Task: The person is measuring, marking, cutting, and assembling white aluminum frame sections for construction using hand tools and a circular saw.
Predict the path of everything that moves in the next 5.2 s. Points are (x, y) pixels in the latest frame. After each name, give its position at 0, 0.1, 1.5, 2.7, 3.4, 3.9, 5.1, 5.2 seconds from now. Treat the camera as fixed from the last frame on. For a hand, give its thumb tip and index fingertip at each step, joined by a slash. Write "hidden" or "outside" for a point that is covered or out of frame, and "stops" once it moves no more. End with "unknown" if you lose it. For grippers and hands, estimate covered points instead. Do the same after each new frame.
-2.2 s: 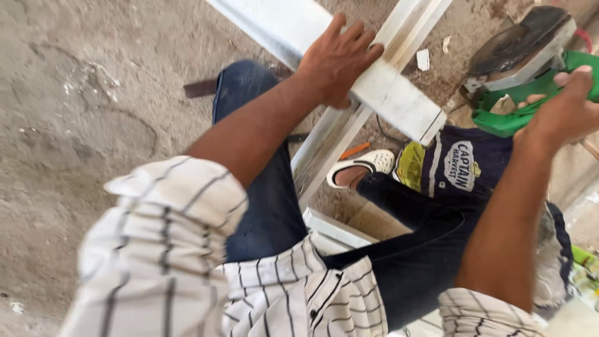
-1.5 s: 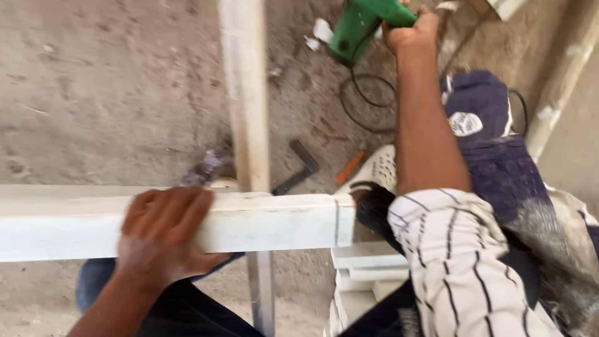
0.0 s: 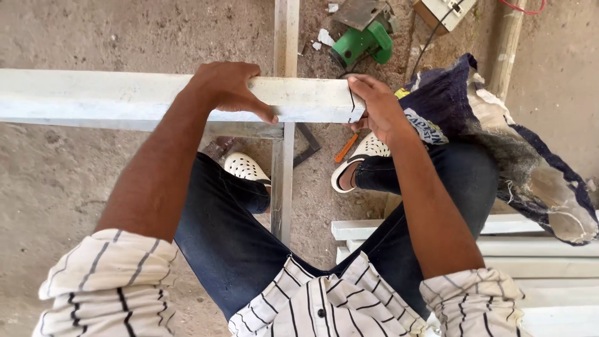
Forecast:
long white frame section with marked end: (173, 97) (168, 99) (126, 90) (141, 112) (80, 101) (86, 98) (55, 137) (62, 133)
left hand: (272, 123)/(256, 82) (270, 122)/(252, 78) (218, 126)/(215, 82) (195, 213)/(197, 218) (213, 195)/(218, 201) (184, 229)/(187, 232) (126, 85)/(111, 81) (133, 81)/(119, 86)
right hand: (352, 79)/(344, 82) (355, 79)/(344, 80) (362, 91)/(357, 87) (286, 125)/(300, 106) (283, 119)/(302, 107) (318, 116)/(303, 117) (312, 116)/(320, 111) (322, 114)/(337, 112)

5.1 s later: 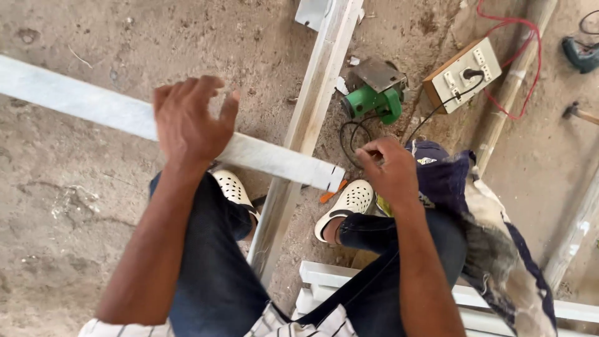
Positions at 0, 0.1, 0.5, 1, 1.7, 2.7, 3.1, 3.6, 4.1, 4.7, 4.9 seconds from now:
long white frame section with marked end: (145, 117) (155, 115) (207, 98) (229, 106) (252, 106) (188, 105) (203, 112) (181, 100) (97, 84) outside (60, 94)
left hand: (231, 94)/(219, 88) (238, 93)/(224, 93) (270, 75)/(266, 84) (278, 84)/(272, 91) (295, 99)/(308, 86) (299, 190)/(290, 182) (171, 313)/(160, 306) (140, 322)/(145, 329) (82, 178)/(84, 180) outside outside
right hand: (361, 150)/(367, 147) (368, 150)/(378, 151) (393, 125)/(395, 123) (371, 126)/(349, 133) (383, 91)/(358, 106) (270, 119)/(275, 96) (170, 121)/(175, 67) (186, 133)/(200, 100) (199, 143)/(205, 113) (177, 115)/(182, 88) unknown

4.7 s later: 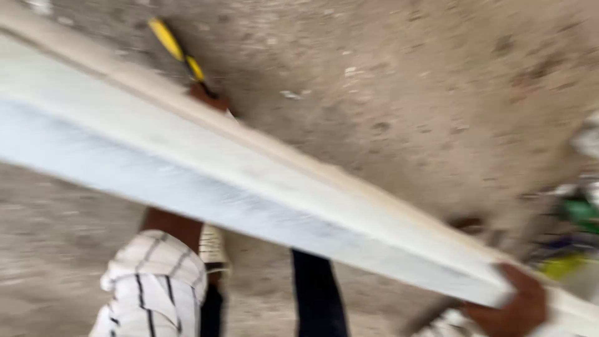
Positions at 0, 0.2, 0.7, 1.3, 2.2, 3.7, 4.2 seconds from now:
long white frame section with marked end: (243, 183) (314, 198) (488, 238) (480, 184) (480, 184) (528, 251) (526, 244)
yellow and black handled chisel: (187, 62) (200, 51) outside (339, 194) (443, 173) outside (594, 260)
green handled chisel: (162, 180) (162, 180) (244, 28) (293, 187) (426, 186) outside outside
brown wooden club mallet: (465, 226) (465, 226) (465, 226) (465, 226) (465, 226) outside (441, 331)
left hand: (217, 96)/(184, 88) (237, 89)/(214, 75) (259, 45)/(225, 20) (300, 209)/(292, 189) (423, 199)/(406, 196) (594, 294)/outside (578, 273)/outside

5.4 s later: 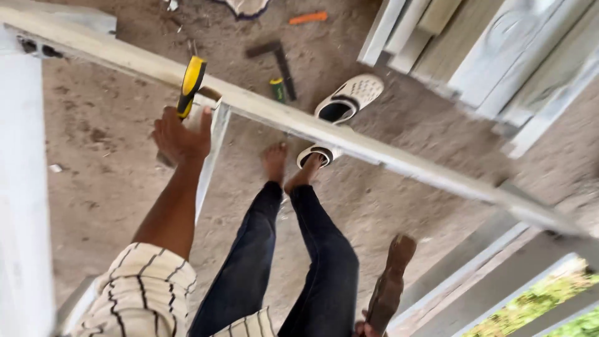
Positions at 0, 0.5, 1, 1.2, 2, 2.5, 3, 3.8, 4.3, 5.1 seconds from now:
long white frame section with marked end: (213, 154) (189, 160) (168, 149) (163, 138) (157, 119) stops
yellow and black handled chisel: (186, 101) (161, 72) (119, 73) (118, 68) outside outside outside (88, 5) hidden hidden
brown wooden club mallet: hidden (326, 237) (353, 180) (338, 175) (311, 179) (301, 177) (303, 171) (294, 189) (94, 27) (135, 56)
left hand: (206, 109)/(170, 108) (186, 86)/(159, 91) (146, 81)/(123, 93) (146, 77)/(125, 90) outside outside outside outside (122, 8)/outside outside

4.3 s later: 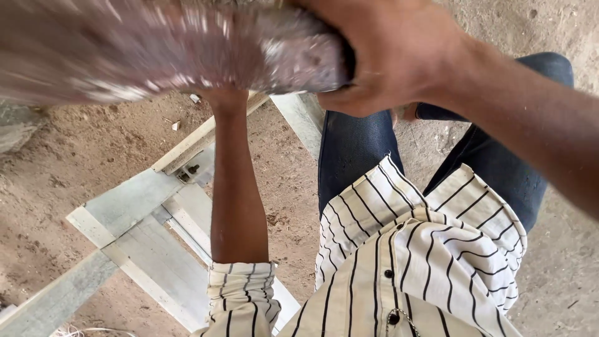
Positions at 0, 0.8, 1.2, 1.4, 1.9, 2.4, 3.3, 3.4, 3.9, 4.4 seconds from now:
yellow and black handled chisel: hidden hidden (202, 65) (195, 67) (190, 69) (212, 63) (220, 20) (224, 22) (238, 10) (268, 11)
brown wooden club mallet: (215, 51) (246, 40) (357, 120) (362, 123) (360, 126) (375, 126) (377, 118) (376, 118) stops
left hand: (223, 55)/(201, 38) (213, 63)/(200, 48) (210, 38)/(204, 49) (205, 42)/(195, 52) (202, 38)/(193, 50) (228, 31)/(219, 50) outside/(258, 4) outside/(261, 6) outside/(276, 0) (310, 1)/(298, 7)
right hand: (325, 88)/(300, 15) (351, 95)/outside (368, 180)/(373, 119) (367, 181)/(376, 125) (361, 172)/(378, 126) (367, 168)/(381, 124) (365, 160)/(373, 128) (365, 159)/(373, 129) (361, 159)/(370, 123) (361, 157)/(371, 125)

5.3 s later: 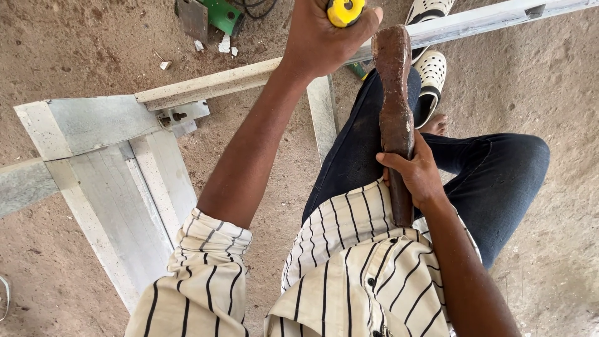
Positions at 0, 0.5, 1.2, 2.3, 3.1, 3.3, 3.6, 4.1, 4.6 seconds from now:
yellow and black handled chisel: (344, 12) (317, 17) (239, 121) (314, 9) (381, 3) (392, 2) (348, 37) hidden hidden
brown wooden club mallet: (396, 124) (393, 126) (397, 126) (419, 122) (426, 120) (459, 115) (503, 79) (384, 48) (390, 62)
left hand: (378, 16)/(361, 22) (352, 11)/(338, 14) (261, 106)/(251, 116) outside/(325, 1) unknown
right hand: (378, 158)/(389, 135) (376, 160)/(386, 136) (383, 155)/(398, 127) (405, 154)/(414, 132) (408, 155)/(420, 130) (432, 156)/(449, 132) (470, 118)/(520, 65) (413, 104)/(438, 27) (413, 104)/(429, 36)

